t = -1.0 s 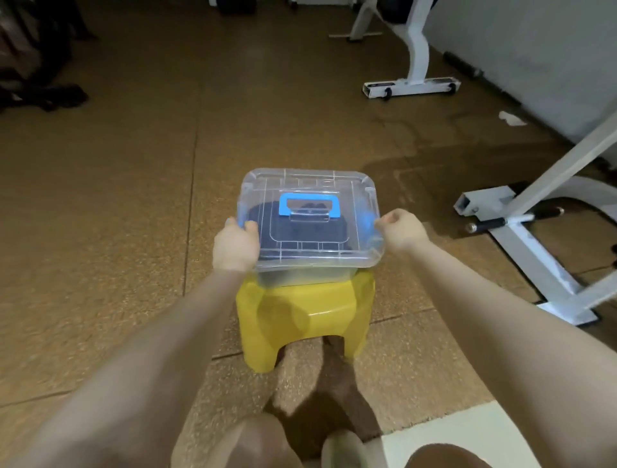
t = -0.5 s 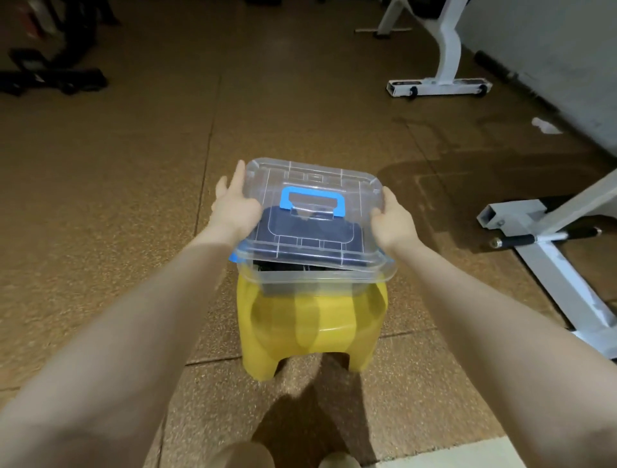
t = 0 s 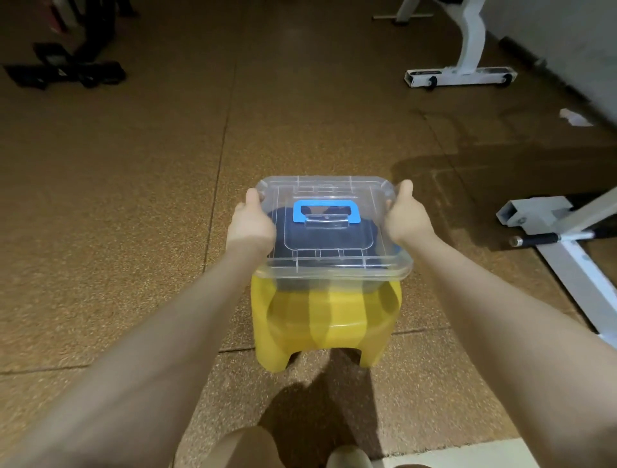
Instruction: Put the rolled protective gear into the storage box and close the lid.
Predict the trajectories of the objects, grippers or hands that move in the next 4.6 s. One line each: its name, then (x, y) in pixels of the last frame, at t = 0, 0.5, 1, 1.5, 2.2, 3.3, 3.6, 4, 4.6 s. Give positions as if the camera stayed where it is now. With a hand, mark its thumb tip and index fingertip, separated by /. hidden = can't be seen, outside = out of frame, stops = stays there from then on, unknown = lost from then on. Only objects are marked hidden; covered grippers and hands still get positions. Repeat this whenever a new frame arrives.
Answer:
left hand: (253, 216)/(257, 196) (260, 211)/(229, 195) (263, 209)/(249, 182) (295, 197)/(295, 159) (341, 222)/(328, 204) (346, 249)/(336, 200) (255, 211)/(224, 210) (271, 215)/(263, 227) (264, 220)/(256, 214)
right hand: (392, 201)/(397, 196) (389, 197)/(399, 184) (386, 197)/(404, 191) (372, 182)/(384, 179) (359, 187)/(370, 174) (335, 206)/(337, 180) (332, 207)/(334, 186) (333, 206)/(335, 185) (335, 228)/(345, 198)

